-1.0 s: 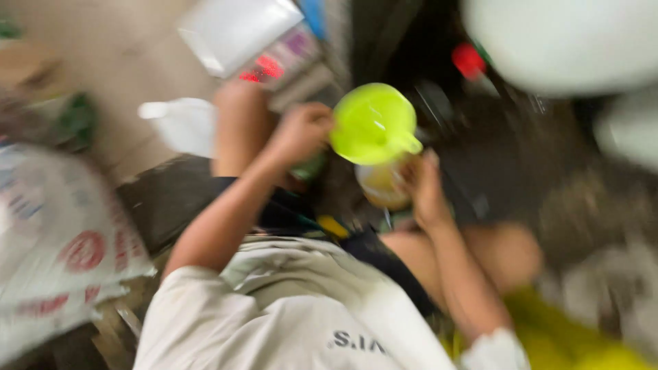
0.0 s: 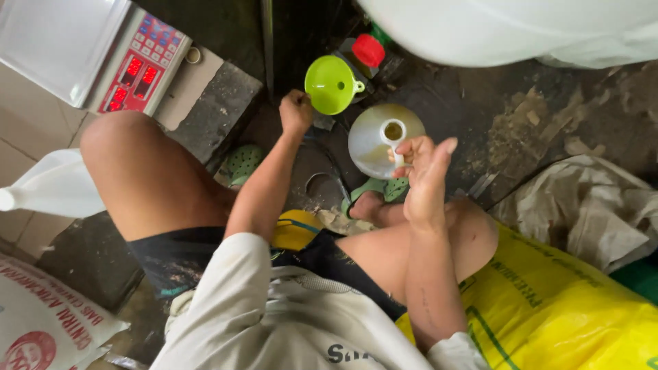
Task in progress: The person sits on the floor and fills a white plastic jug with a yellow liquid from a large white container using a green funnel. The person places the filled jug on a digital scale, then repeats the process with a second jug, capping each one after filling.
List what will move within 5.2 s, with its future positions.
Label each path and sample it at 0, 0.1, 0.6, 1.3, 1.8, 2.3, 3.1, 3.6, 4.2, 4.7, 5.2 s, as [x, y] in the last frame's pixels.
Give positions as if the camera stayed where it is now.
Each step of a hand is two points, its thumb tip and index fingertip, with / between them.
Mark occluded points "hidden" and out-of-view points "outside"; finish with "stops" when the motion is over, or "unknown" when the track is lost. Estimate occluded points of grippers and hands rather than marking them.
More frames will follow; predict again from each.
plastic jug of yellow liquid: [386, 142] [387, 138] [371, 136] [344, 144] [318, 146] [305, 162] [314, 208] [317, 208] [316, 211] [312, 218] [309, 210]
white jug cap: [192, 54] [192, 54] [192, 54] [192, 54] [207, 74] [223, 95] hidden hidden hidden hidden hidden
left hand: [303, 97]/[308, 98] [309, 98]/[312, 101] [314, 96]/[312, 100] [236, 104]/[222, 98] [214, 73]/[205, 56] [241, 94]/[227, 86] [307, 176]/[289, 158] [307, 181]/[312, 158] [309, 181]/[310, 162] [311, 182]/[309, 157] [310, 190]/[299, 165]
right hand: [458, 144]/[399, 150] [463, 142]/[402, 148] [441, 139]/[388, 151] [404, 136]/[367, 153] [373, 137]/[346, 156] [352, 129]/[329, 152] [339, 149]/[317, 173] [339, 150]/[320, 167] [336, 151]/[322, 170] [334, 157]/[318, 175] [328, 152]/[317, 168]

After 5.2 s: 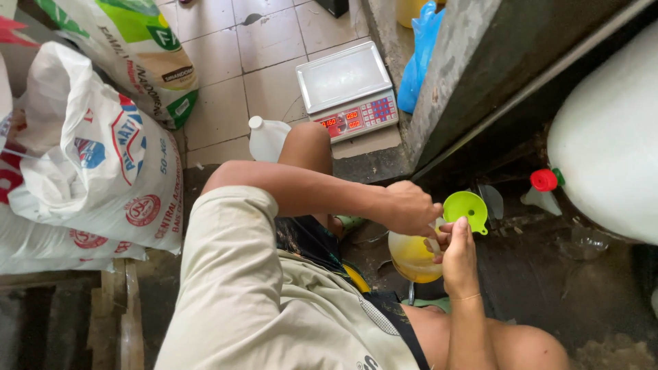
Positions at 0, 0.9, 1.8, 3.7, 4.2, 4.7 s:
plastic jug of yellow liquid: [416, 253] [407, 264] [397, 230] hidden [336, 73] [335, 70]
white jug cap: hidden [401, 239] [372, 181] hidden hidden [325, 38]
left hand: [432, 237]/[432, 219] [411, 257]/[401, 232] [389, 200]/[386, 179] [422, 85]/[425, 91] [452, 174]/[448, 160] [406, 163]/[397, 163]
right hand: [467, 220]/[442, 230] [436, 216]/[419, 242] [425, 163]/[407, 193] unknown

